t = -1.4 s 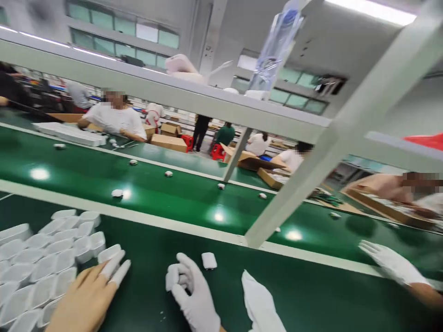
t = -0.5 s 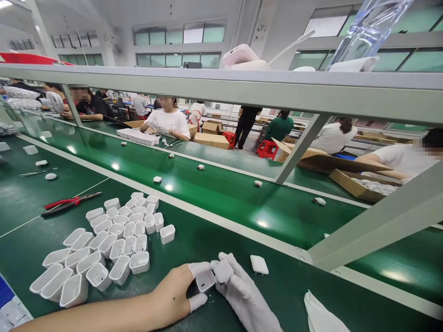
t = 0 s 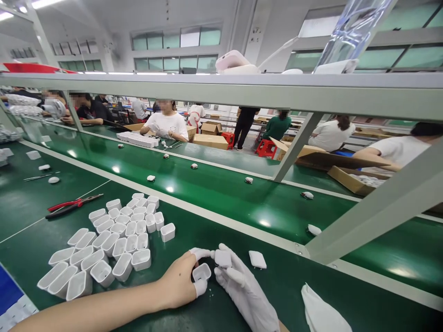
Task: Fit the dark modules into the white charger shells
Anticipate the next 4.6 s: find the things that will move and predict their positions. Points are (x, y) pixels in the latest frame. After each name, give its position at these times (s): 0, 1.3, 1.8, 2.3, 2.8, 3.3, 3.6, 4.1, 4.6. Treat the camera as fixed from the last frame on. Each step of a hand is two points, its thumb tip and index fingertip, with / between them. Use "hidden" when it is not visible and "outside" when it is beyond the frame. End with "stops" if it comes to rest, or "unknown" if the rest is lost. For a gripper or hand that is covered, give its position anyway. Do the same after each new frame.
white charger shell: (201, 273) (205, 283) (205, 284) (206, 285) (208, 287) (205, 291) (205, 293) (205, 294) (207, 290)
white-padded dark module: (223, 258) (210, 281) (210, 280) (210, 281) (210, 281) (210, 286) stops
left hand: (200, 278)/(210, 255) (209, 301)/(210, 276) (209, 303)/(211, 274) (206, 301)/(210, 277) (205, 302)/(210, 280) (205, 309)/(207, 282) (206, 309)/(208, 282) (203, 304)/(212, 280) (209, 302)/(214, 278)
right hand: (230, 264)/(221, 246) (213, 289)/(210, 267) (214, 286)/(211, 266) (211, 286)/(209, 268) (211, 282)/(214, 262) (212, 275)/(214, 260) unknown

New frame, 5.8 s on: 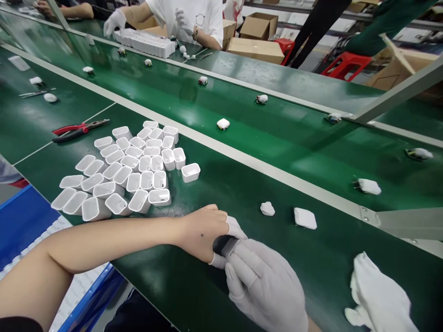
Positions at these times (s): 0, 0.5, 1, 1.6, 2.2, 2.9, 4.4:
white charger shell: (228, 247) (223, 265) (253, 314) hidden hidden (277, 319) (288, 303)
left hand: (226, 267)/(244, 247) (228, 266)/(245, 249) (235, 275)/(242, 247) (244, 227)/(245, 246) (253, 244)/(238, 242) (256, 249)/(234, 242) (247, 252)/(244, 227)
right hand: (233, 257)/(232, 268) (238, 259)/(233, 262) (260, 256)/(248, 242) (251, 257)/(247, 233) (255, 254)/(244, 240) (249, 238)/(239, 257) (268, 226)/(237, 239)

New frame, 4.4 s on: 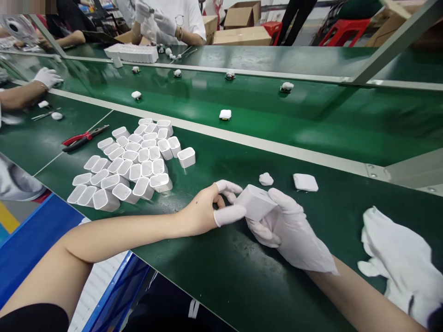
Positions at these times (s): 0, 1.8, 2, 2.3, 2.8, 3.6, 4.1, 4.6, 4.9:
white charger shell: (255, 203) (215, 66) stops
white charger shell: (187, 157) (187, 157) (187, 157) (189, 157) (228, 191) (228, 196) (227, 198) (235, 207) (234, 208)
white-padded dark module: (225, 114) hidden (267, 207) (255, 203) (256, 193) (263, 186) (261, 185) (248, 203) (241, 206)
left hand: (245, 211)/(243, 195) (248, 214)/(278, 213) (236, 189)/(245, 164) (187, 165)/(199, 150) (223, 203)/(233, 182) (227, 210)/(232, 181) (224, 213)/(234, 177) (238, 226)/(240, 201) (242, 228)/(244, 201)

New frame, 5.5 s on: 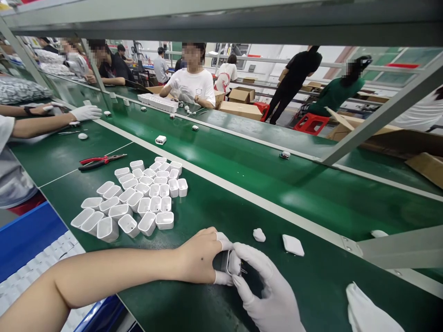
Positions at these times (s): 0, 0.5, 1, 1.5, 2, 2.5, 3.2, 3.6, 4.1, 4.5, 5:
white charger shell: (229, 263) (227, 262) (229, 261) (228, 262) (229, 262) (228, 263) (233, 279) (228, 290) (235, 285) (231, 289) (239, 278)
white-padded dark module: (235, 264) (234, 264) (235, 263) (234, 263) (234, 264) hidden hidden hidden hidden hidden (242, 280)
left hand: (235, 285)/(234, 260) (234, 284)/(235, 261) (233, 284)/(235, 259) (232, 282)/(233, 263) (234, 287)/(239, 260) (232, 286)/(239, 261) (235, 306)/(230, 277) (227, 323)/(225, 284) (233, 317)/(237, 282) (231, 324)/(222, 280) (241, 324)/(247, 273)
right hand: (238, 270)/(237, 247) (237, 270)/(233, 253) (238, 270)/(238, 258) (239, 269)/(236, 250) (247, 272)/(237, 266) (237, 272)/(229, 264) (238, 286)/(231, 274) (231, 285)/(228, 298) (238, 277)/(240, 274) (232, 283)/(232, 292) (246, 276)/(254, 263)

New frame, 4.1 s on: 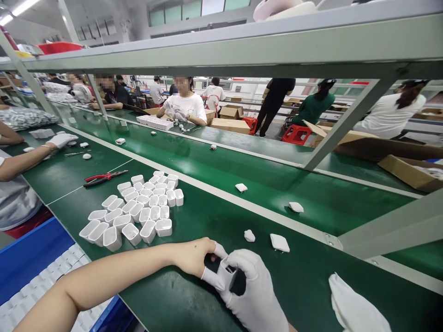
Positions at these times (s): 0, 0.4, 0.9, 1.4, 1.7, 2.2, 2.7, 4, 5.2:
white charger shell: (226, 275) (224, 282) (232, 269) (229, 269) (231, 279) (233, 283) (228, 288) (200, 166) (200, 166)
white charger shell: (179, 196) (179, 196) (179, 196) (179, 196) (179, 196) (179, 196) (179, 196) hidden (221, 245)
white-padded dark module: (296, 207) (296, 207) (296, 207) (296, 207) (296, 207) (296, 207) (296, 207) (199, 171) (239, 243)
left hand: (225, 302)/(229, 275) (224, 311)/(217, 277) (230, 303)/(236, 265) (233, 310)/(228, 273) (237, 314)/(229, 283) (235, 310)/(234, 274) (229, 318)/(223, 282) (204, 237)/(206, 231) (219, 258)/(225, 229)
right hand: (228, 269)/(229, 264) (224, 276)/(224, 283) (234, 267)/(239, 253) (232, 270)/(226, 275) (232, 274)/(228, 279) (237, 274)/(230, 278) (229, 280)/(227, 290) (200, 167)/(203, 164) (236, 250)/(244, 230)

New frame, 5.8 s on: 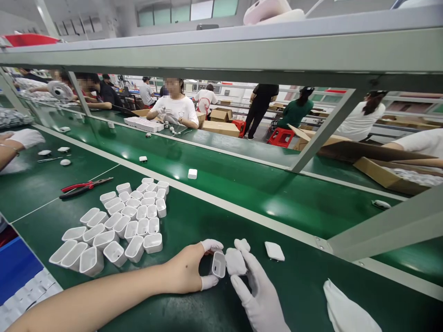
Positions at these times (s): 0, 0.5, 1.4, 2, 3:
white charger shell: (218, 265) (218, 266) (216, 274) (216, 275) (219, 303)
white-padded dark module: (235, 262) (230, 263) (221, 275) (222, 276) hidden
left hand: (217, 282)/(224, 251) (217, 286)/(220, 262) (217, 290)/(219, 277) (218, 291)/(217, 277) (215, 306)/(218, 289)
right hand: (233, 270)/(234, 244) (228, 268)/(232, 248) (227, 278)/(222, 257) (226, 281)/(221, 258) (221, 303)/(219, 293)

